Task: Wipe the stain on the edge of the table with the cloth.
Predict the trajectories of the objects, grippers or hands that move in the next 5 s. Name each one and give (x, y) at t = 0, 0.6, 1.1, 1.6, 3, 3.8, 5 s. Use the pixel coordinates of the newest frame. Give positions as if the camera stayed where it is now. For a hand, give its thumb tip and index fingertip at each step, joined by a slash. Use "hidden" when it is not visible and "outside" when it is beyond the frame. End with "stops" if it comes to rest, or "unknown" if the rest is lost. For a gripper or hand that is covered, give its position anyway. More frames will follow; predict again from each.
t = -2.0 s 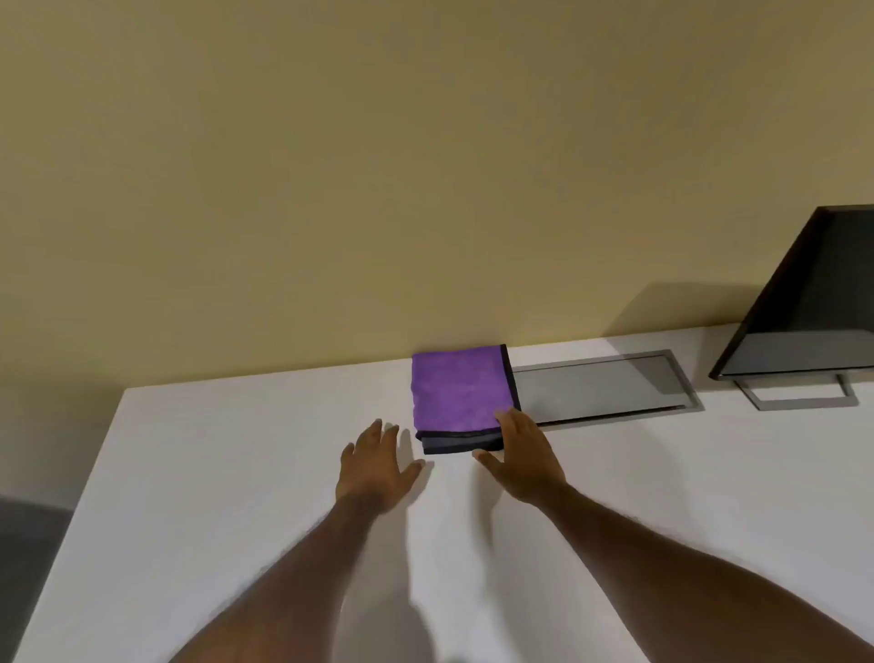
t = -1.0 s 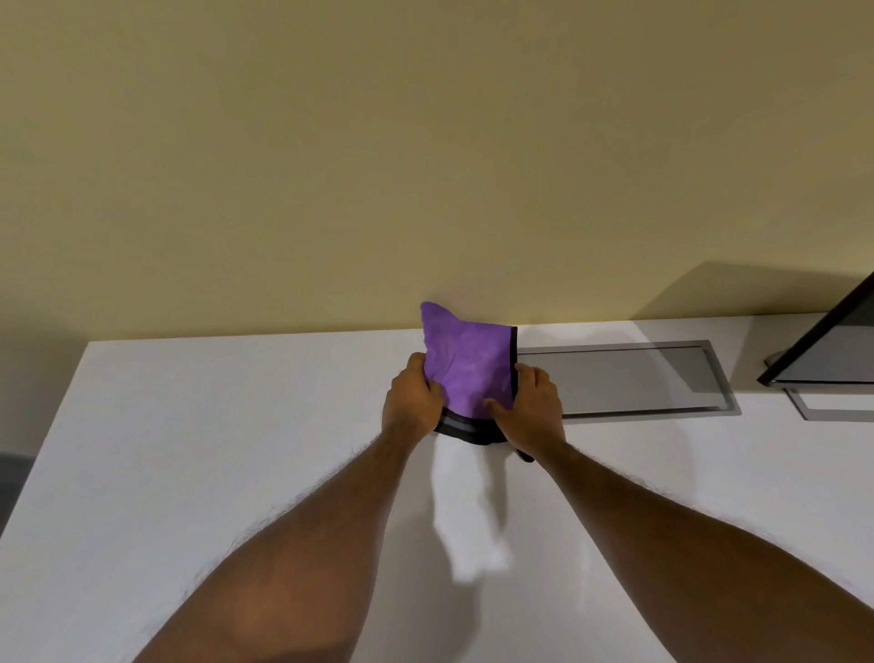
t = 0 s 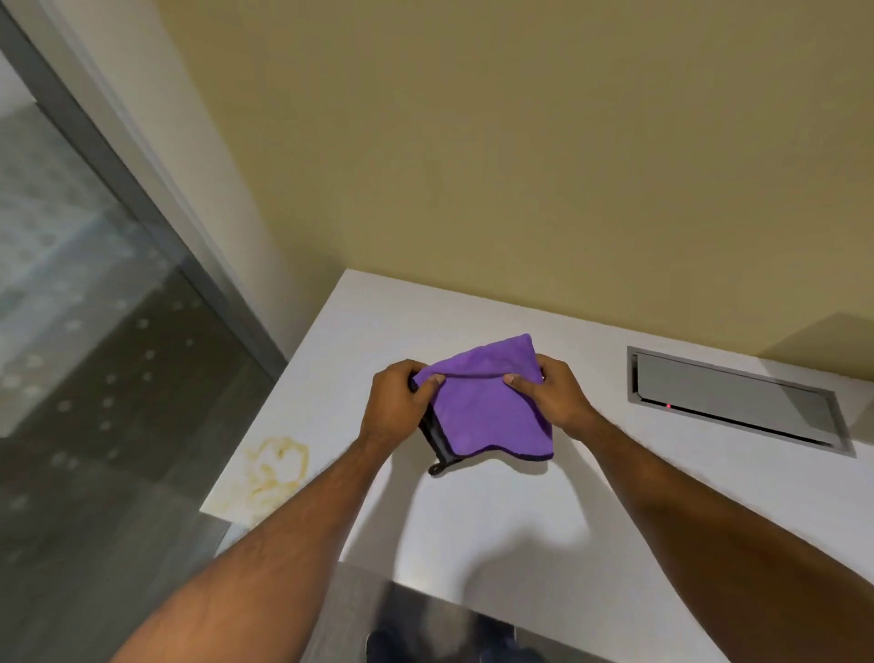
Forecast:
purple cloth with black trim: (486, 403) (358, 506) (316, 488) (323, 477) (301, 523) (286, 511) (301, 470)
left hand: (438, 373)/(432, 380) (303, 507)/(298, 501) (268, 516)/(268, 504) (216, 539)/(209, 519) (162, 554)/(159, 533) (171, 561)/(163, 544) (197, 564)/(189, 543)
right hand: (505, 372)/(507, 366) (365, 456)/(370, 445) (329, 449)/(339, 427) (266, 515)/(300, 449) (262, 542)/(273, 517) (248, 509)/(264, 491) (267, 480)/(277, 462)

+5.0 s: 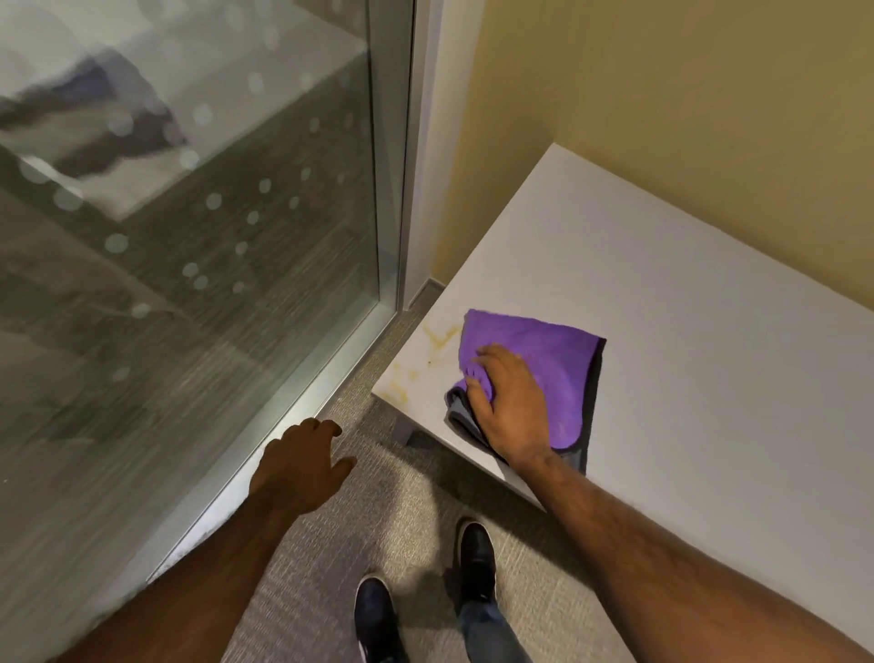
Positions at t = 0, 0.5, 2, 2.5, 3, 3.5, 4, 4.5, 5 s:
purple cloth with black trim: (531, 383) (507, 353) (449, 339) (459, 350) (449, 355) (421, 364) (458, 333) (416, 341) (402, 360)
left hand: (357, 454)/(339, 424) (349, 468)/(330, 422) (344, 474)/(318, 429) (324, 491)/(298, 445) (333, 496)/(308, 449) (347, 495)/(322, 449) (331, 509)/(305, 462) (316, 514)/(291, 470) (300, 527)/(282, 493)
right hand: (472, 380)/(477, 361) (446, 351)/(456, 336) (389, 345)/(397, 339) (390, 366)/(405, 332) (391, 368)/(403, 330) (373, 394)/(372, 370) (410, 333)/(416, 321) (356, 378)/(381, 371) (377, 424)/(358, 399)

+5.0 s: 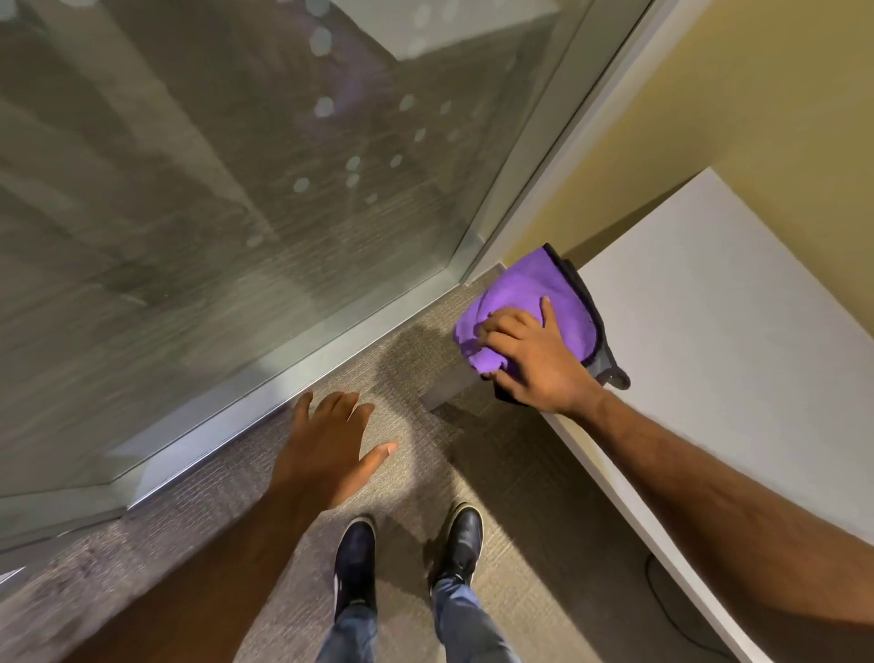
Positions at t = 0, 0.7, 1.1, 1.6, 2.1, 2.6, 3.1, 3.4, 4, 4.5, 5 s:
purple cloth with black trim: (535, 320) (536, 324) (547, 370) (652, 485) (640, 457) (557, 357) (563, 302) (597, 275) (538, 332) (645, 471) (665, 466)
left hand: (391, 443)/(368, 407) (421, 449)/(393, 420) (440, 470)/(405, 442) (465, 517)/(433, 483) (432, 497)/(406, 427) (392, 481)/(371, 412) (363, 468)/(344, 410) (356, 475)/(339, 421) (374, 481)/(351, 428) (399, 500)/(374, 446) (437, 475)/(413, 413)
right hand: (488, 373)/(476, 343) (478, 377)/(471, 349) (521, 446)/(507, 424) (609, 545)/(605, 510) (575, 482)/(603, 424) (499, 394)/(519, 332) (508, 293)/(538, 298) (538, 270)/(566, 270) (482, 371)/(485, 342) (613, 519)/(612, 473) (612, 445)/(634, 419)

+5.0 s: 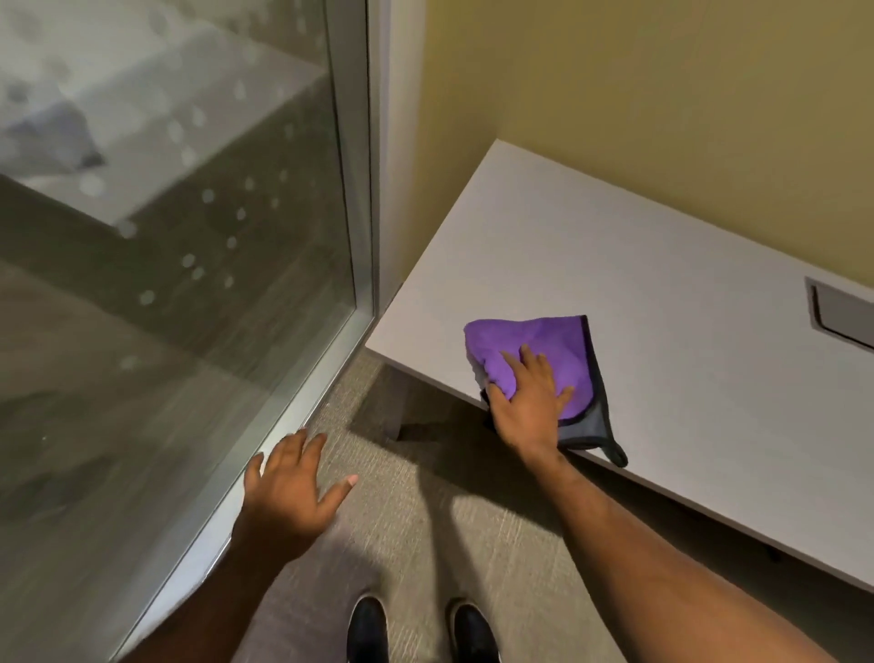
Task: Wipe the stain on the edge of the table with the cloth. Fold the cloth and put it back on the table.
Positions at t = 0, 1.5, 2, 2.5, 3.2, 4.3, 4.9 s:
purple cloth with black trim: (538, 376) (646, 416) outside outside outside (787, 259) (785, 261)
left hand: (352, 472)/(323, 435) (637, 368)/(629, 348) outside outside (837, 182)/(804, 211) (768, 262)/(752, 236) (779, 283)/(762, 249)
right hand: (491, 380)/(503, 352) (638, 420)/(698, 340) outside outside outside (803, 280)/(817, 265) (789, 299)/(795, 271)

